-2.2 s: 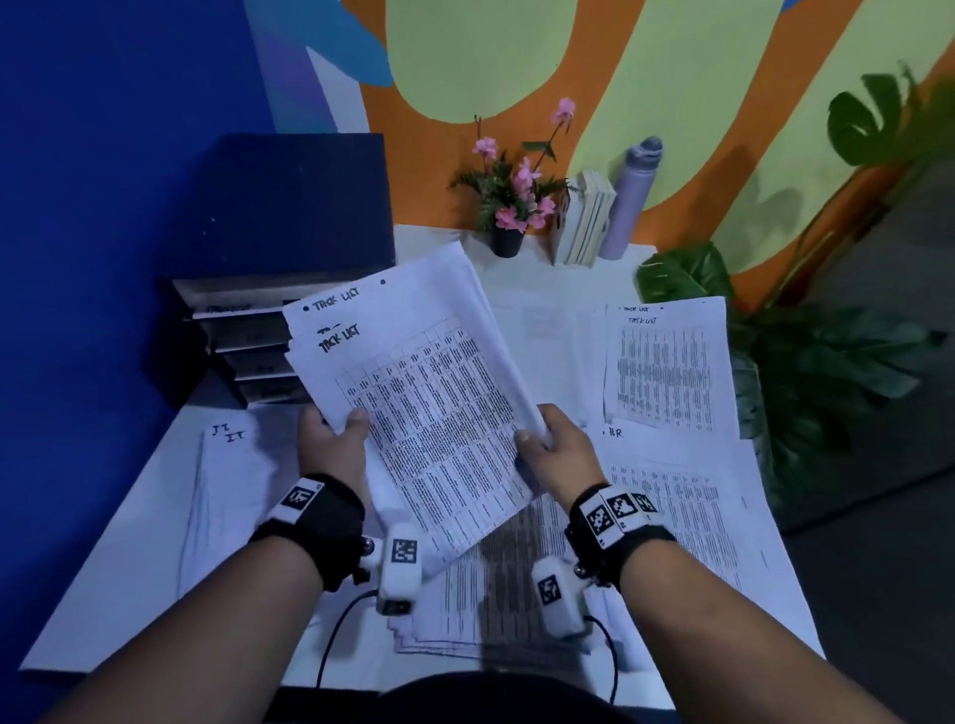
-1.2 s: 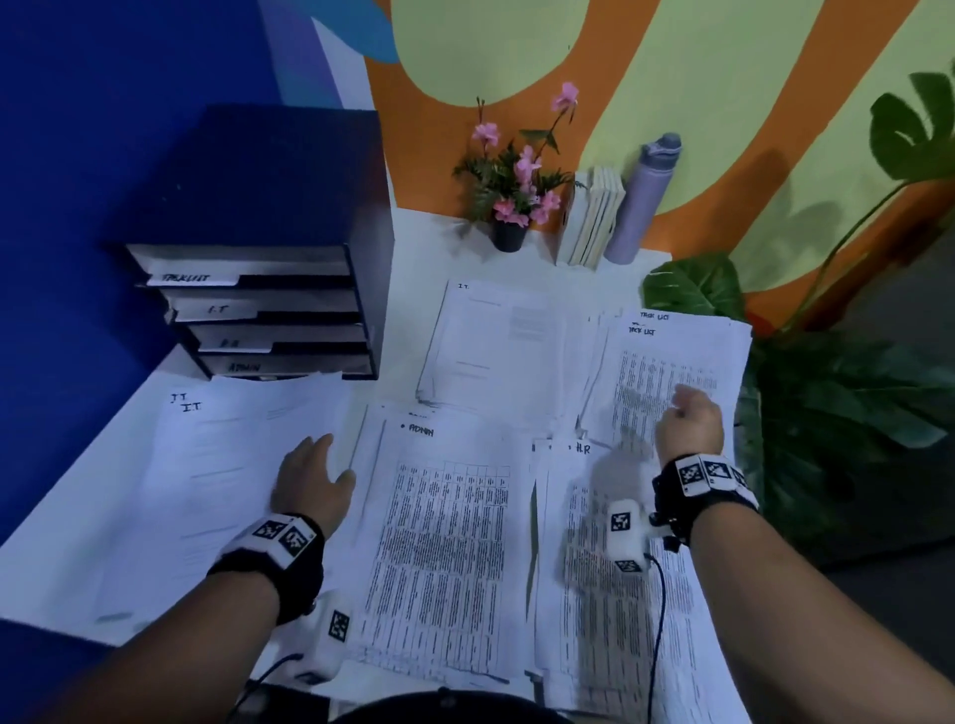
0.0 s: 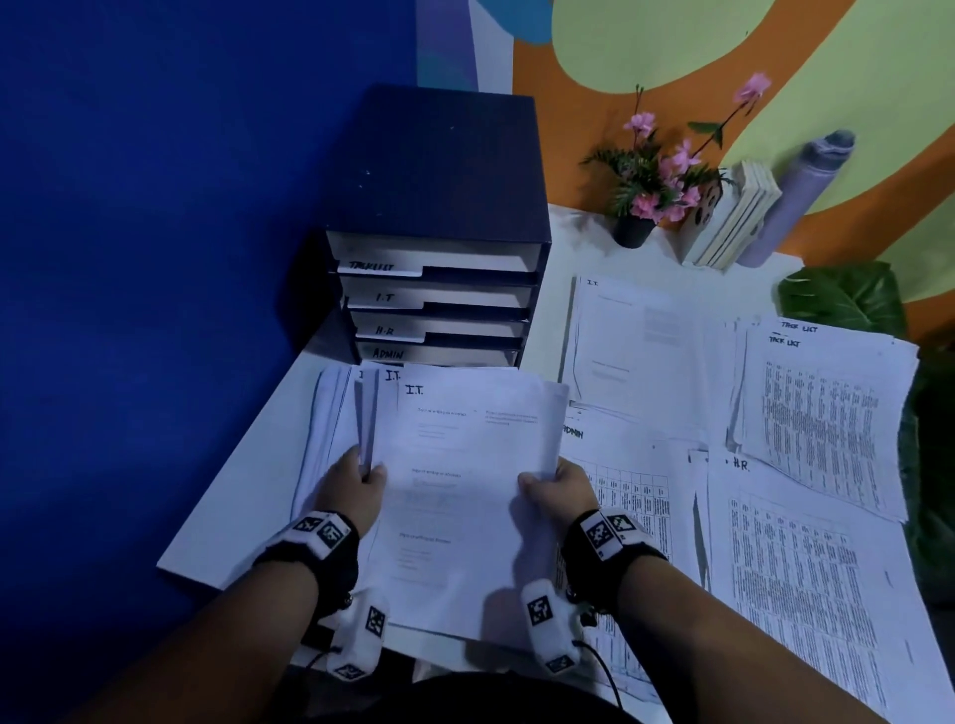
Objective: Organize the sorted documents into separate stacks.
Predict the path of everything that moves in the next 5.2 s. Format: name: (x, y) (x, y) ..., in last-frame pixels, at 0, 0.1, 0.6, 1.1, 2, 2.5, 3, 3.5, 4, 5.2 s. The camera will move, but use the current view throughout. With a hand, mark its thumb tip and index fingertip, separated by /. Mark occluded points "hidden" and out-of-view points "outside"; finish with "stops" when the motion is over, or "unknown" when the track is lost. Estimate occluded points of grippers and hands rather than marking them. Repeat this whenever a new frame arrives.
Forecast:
I.T. paper bundle: (460, 500) (457, 501) (475, 496) (487, 502) (479, 531) (503, 506) (487, 401) (454, 386) (651, 367) (647, 359)
task list paper bundle: hidden hidden hidden hidden hidden (455, 559) (455, 559) (455, 559) (455, 559) (476, 524)
left hand: (380, 464)/(363, 453) (384, 462)/(372, 480) (378, 466)/(374, 465) (377, 455)/(379, 466) (382, 482)/(370, 472) (348, 474)/(331, 433) (407, 376)/(404, 369) (399, 422)/(401, 401) (429, 471)/(409, 434) (401, 496)/(369, 463)
right hand: (524, 481)/(528, 483) (525, 479)/(528, 482) (557, 472)/(558, 482) (564, 475)/(568, 470) (560, 505)/(550, 484) (575, 481)/(572, 459) (563, 391)/(576, 391) (549, 464)/(548, 460) (711, 443)/(705, 431) (537, 498)/(551, 498)

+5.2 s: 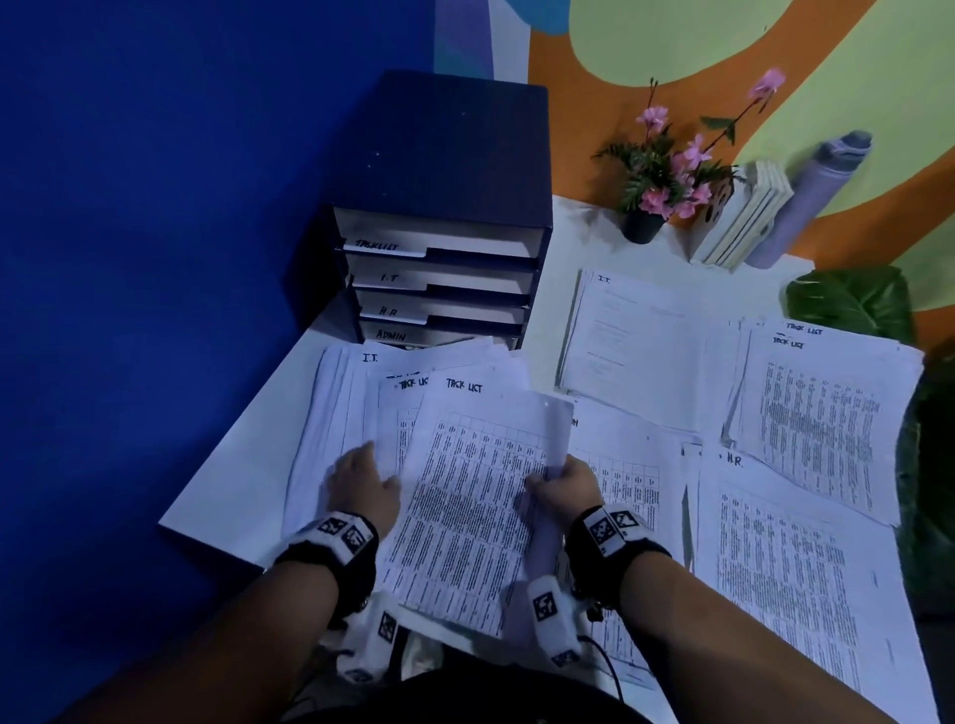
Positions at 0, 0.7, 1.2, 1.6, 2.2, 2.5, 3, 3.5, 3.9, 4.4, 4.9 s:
task list paper bundle: (466, 500) (457, 476) (462, 482) (475, 508) (464, 488) (470, 489) (470, 492) (449, 402) (462, 318) (750, 372) (863, 418)
left hand: (396, 470)/(366, 438) (372, 440)/(367, 438) (355, 432)/(363, 443) (385, 488)/(342, 437) (369, 441)/(365, 435) (369, 434)/(366, 443) (408, 438)/(402, 417) (393, 393)/(393, 361) (416, 335)/(405, 335) (527, 403)/(520, 382) (521, 435)/(517, 411)
right hand: (528, 480)/(541, 481) (533, 455)/(541, 471) (537, 459)/(550, 459) (548, 483)/(556, 464) (538, 465)/(546, 467) (544, 464)/(551, 464) (544, 462)/(546, 446) (510, 408)/(533, 358) (565, 410)/(575, 416) (776, 469)/(790, 465) (891, 495)/(918, 503)

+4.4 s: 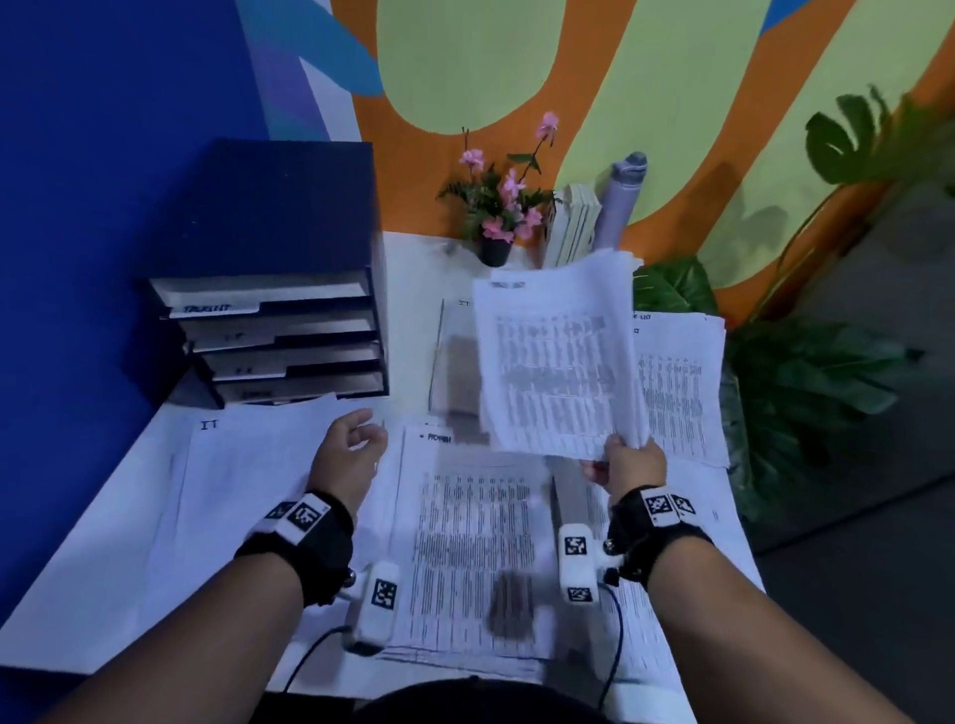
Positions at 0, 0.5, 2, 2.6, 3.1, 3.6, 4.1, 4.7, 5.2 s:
task list paper bundle: (560, 361) (655, 384) stops
I.T. paper bundle: (257, 493) (257, 493) (331, 526) (350, 520) (359, 514) (354, 520) (348, 551) (348, 530) (345, 522)
left hand: (378, 431)/(370, 412) (385, 463)/(380, 441) (260, 522)/(260, 521) (264, 505)/(261, 501) (254, 504)/(260, 495) (248, 482)/(259, 485) (265, 488)/(271, 496) (237, 510)/(235, 514) (239, 497)/(245, 498)
right hand: (612, 440)/(628, 435) (708, 441)/(732, 442) (414, 495)/(415, 494) (446, 481)/(436, 471) (446, 481)/(448, 484) (438, 474)/(457, 480) (412, 490)/(441, 485) (433, 489)/(433, 484) (435, 483)/(442, 478)

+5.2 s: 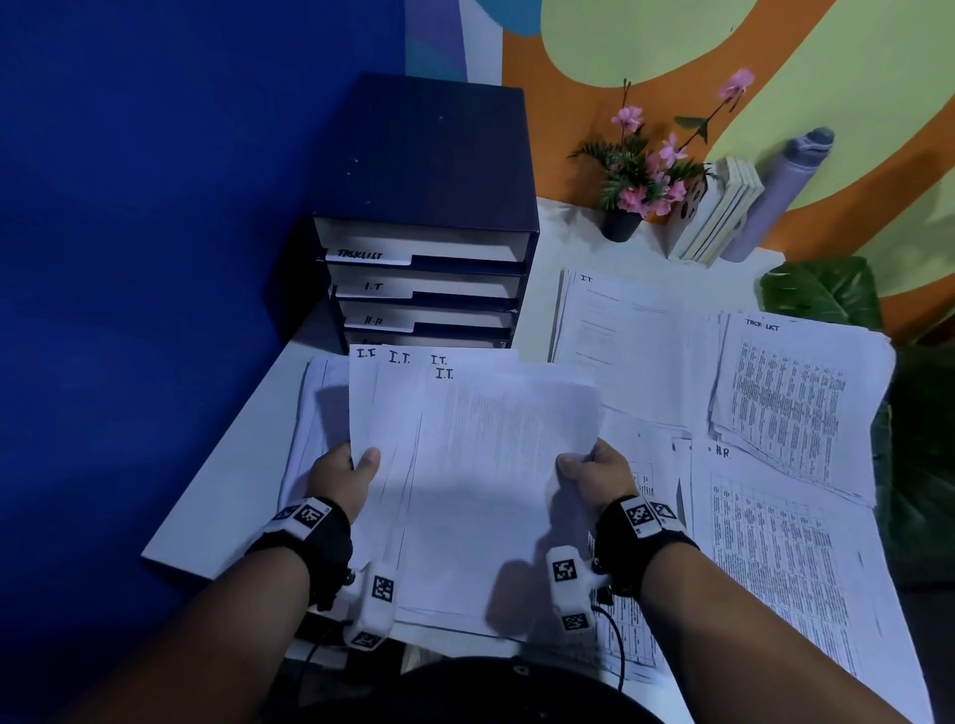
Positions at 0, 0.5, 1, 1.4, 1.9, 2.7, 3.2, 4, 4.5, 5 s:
I.T. paper bundle: (475, 493) (477, 391) (445, 381) (546, 402) (629, 342) (634, 348) stops
H.R. paper bundle: hidden (445, 542) (445, 542) (445, 542) (445, 542) (489, 515) (463, 513) (476, 503) (464, 486) (477, 492)
left hand: (372, 448)/(372, 448) (399, 381)/(399, 374) (396, 403)/(395, 402) (430, 422)/(421, 407) (432, 494)/(388, 451) (410, 502)/(375, 458) (385, 500)/(353, 458) (373, 501)/(318, 452) (368, 466)/(358, 467) (362, 456)/(368, 470)
right hand: (558, 467)/(567, 464) (550, 381)/(571, 339) (529, 438)/(528, 424) (650, 465)/(640, 462) (684, 414)/(692, 410) (528, 490)/(534, 489) (528, 485)/(529, 494) (552, 475)/(556, 485) (554, 480)/(551, 478) (561, 477)/(562, 456)

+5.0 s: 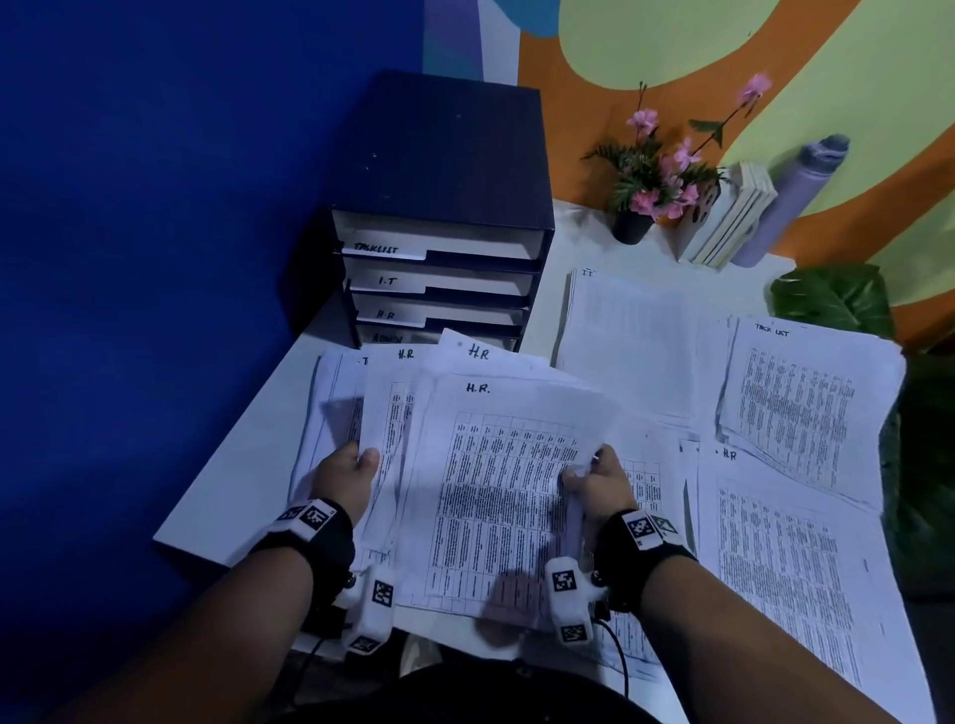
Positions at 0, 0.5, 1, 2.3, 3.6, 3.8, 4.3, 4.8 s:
H.R. paper bundle: (485, 485) (487, 357) (498, 382) (797, 549) stops
task list sheet: (343, 403) (343, 403) (343, 403) (343, 403) (478, 511) (481, 502) (506, 466) (607, 443)
admin paper bundle: hidden hidden hidden hidden (394, 446) (394, 446) (421, 436) (505, 422)
left hand: (372, 447)/(377, 461) (415, 381)/(410, 352) (432, 383)/(430, 363) (441, 496)/(397, 456) (384, 463)/(353, 446) (384, 474)/(365, 456) (428, 462)/(419, 441) (509, 444)/(498, 426)
right hand: (568, 474)/(569, 453) (569, 370)/(579, 357) (578, 412)/(594, 394) (619, 476)/(609, 456) (555, 481)/(560, 489) (560, 475)/(565, 487) (579, 443)/(588, 453) (712, 491)/(709, 481)

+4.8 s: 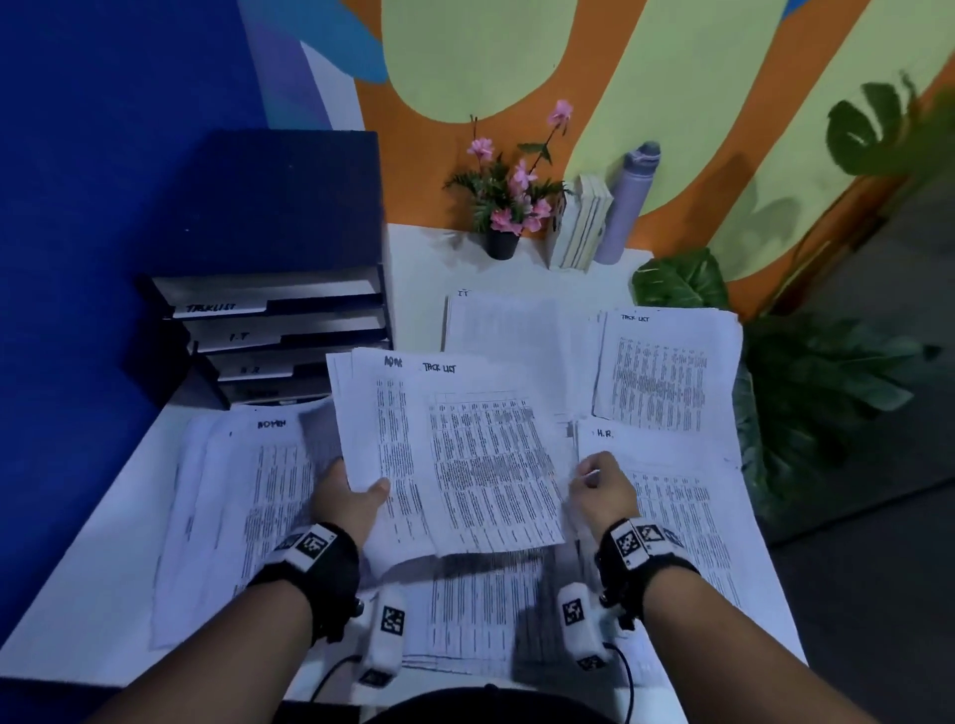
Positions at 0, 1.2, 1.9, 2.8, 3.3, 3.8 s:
task list sheet: (485, 455) (668, 380) stops
admin paper bundle: (380, 455) (508, 443) (473, 467) (467, 510) (529, 452) (450, 518)
left hand: (383, 477)/(372, 461) (437, 455)/(424, 448) (379, 484)/(369, 475) (387, 490)/(399, 488) (310, 518)/(273, 487) (302, 557)/(222, 517)
right hand: (584, 480)/(578, 471) (567, 431)/(574, 426) (572, 462)/(574, 456) (540, 457)/(546, 428) (615, 422)/(642, 401) (499, 479)/(488, 441)

